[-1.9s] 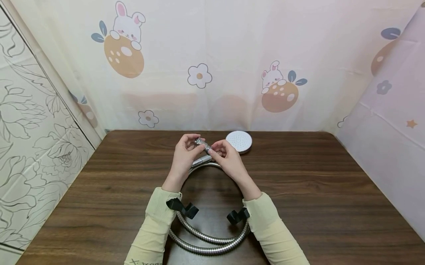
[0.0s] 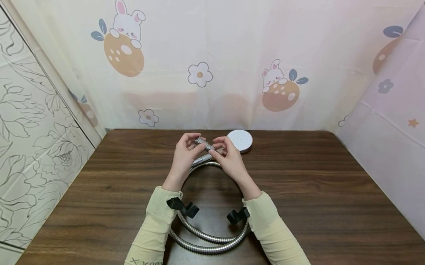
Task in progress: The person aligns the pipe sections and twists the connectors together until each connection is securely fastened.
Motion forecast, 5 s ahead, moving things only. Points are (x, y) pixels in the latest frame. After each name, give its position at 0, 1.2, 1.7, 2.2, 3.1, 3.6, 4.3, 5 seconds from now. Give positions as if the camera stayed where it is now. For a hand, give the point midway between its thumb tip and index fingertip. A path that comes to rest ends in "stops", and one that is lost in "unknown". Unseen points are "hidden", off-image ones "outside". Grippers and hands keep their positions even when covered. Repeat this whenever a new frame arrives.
chrome angle valve: (203, 142) (203, 143) (203, 142) (204, 145) (206, 147) (209, 149) (210, 154) (212, 157)
left hand: (209, 140) (212, 141) (213, 140) (210, 141) (208, 145) (211, 149) (212, 151) (214, 156)
right hand: (218, 147) (217, 152) (217, 150) (219, 155) (231, 161) (236, 162) (237, 165) (239, 166)

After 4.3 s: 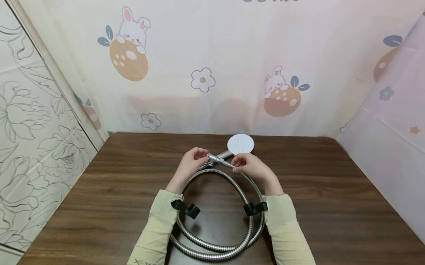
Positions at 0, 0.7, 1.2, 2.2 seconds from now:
chrome angle valve: (212, 158) (214, 161) (217, 162) (221, 164)
left hand: (214, 155) (216, 160) (218, 163) (223, 167)

